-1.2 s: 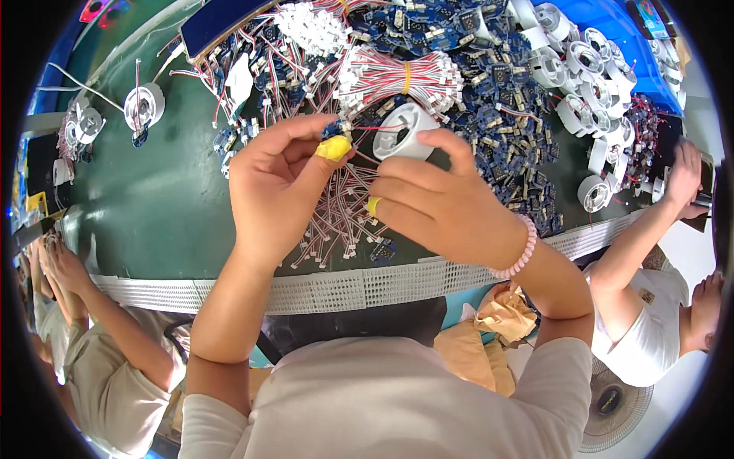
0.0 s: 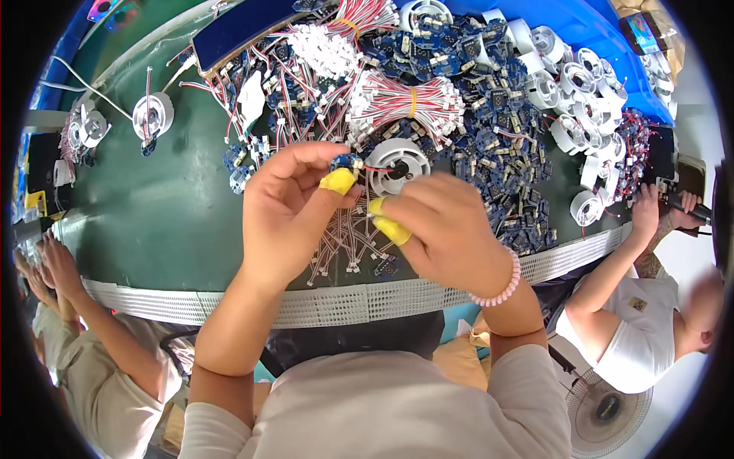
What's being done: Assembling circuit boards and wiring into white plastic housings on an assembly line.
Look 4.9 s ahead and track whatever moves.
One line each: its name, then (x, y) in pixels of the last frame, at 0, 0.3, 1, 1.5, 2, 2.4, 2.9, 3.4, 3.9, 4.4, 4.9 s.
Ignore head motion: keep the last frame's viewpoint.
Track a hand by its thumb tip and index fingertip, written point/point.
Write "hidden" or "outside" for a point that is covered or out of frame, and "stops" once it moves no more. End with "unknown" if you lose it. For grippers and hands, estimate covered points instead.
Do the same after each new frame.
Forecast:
white round plastic housing: (397, 166) (397, 166) (379, 161) (190, 202) (147, 189) (120, 180) (94, 170) stops
small blue circuit board: (343, 164) (354, 173) (354, 196) (133, 229) (117, 216) (107, 207) (96, 197) stops
red and white connector wire: hidden (409, 190) (390, 237) hidden hidden hidden hidden hidden hidden hidden hidden
white round plastic housing: hidden hidden hidden hidden hidden (568, 133) (575, 140) (491, 177) hidden hidden hidden
white housing with wired circuit board: (153, 115) (153, 115) (153, 115) (153, 115) (143, 129) hidden hidden hidden hidden hidden hidden
left hand: (342, 185)/(343, 151) (347, 189)/(347, 158) (353, 207)/(363, 184) (147, 228)/(137, 212) (149, 151)/(148, 109) (195, 188)/(191, 151) (339, 214)/(354, 185) (395, 195)/(409, 175) (343, 188)/(348, 157) (344, 202)/(356, 179) (361, 182)/(381, 165)
right hand: (389, 219)/(386, 205) (386, 193)/(382, 179) (387, 205)/(386, 193) (352, 343)/(315, 350) (619, 207)/(642, 200) (572, 112)/(576, 94) (603, 109)/(601, 91) (514, 148)/(508, 126) (383, 194)/(382, 174) (383, 202)/(380, 185) (403, 207)/(400, 186)

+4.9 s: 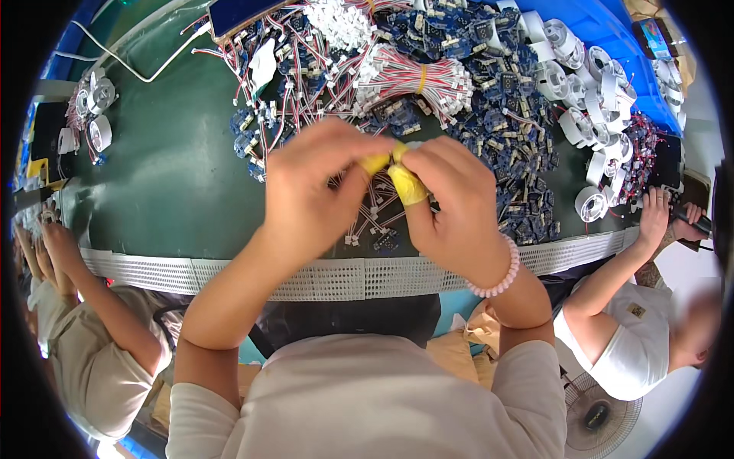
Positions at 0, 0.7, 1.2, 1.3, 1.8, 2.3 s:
small blue circuit board: (352, 155) (338, 134) (355, 157) (355, 156) (350, 148) (354, 190)
red and white connector wire: hidden hidden hidden (375, 155) (400, 164) (409, 193)
left hand: (365, 155)/(387, 139) (330, 138)/(341, 109) (355, 165)/(364, 142) (354, 164)/(364, 143) (349, 166)/(357, 134) (347, 201)/(359, 178)
right hand: (406, 184)/(405, 161) (400, 205)/(388, 189) (390, 171)/(387, 152) (388, 171)/(386, 151) (385, 171)/(386, 155) (374, 202)/(381, 188)

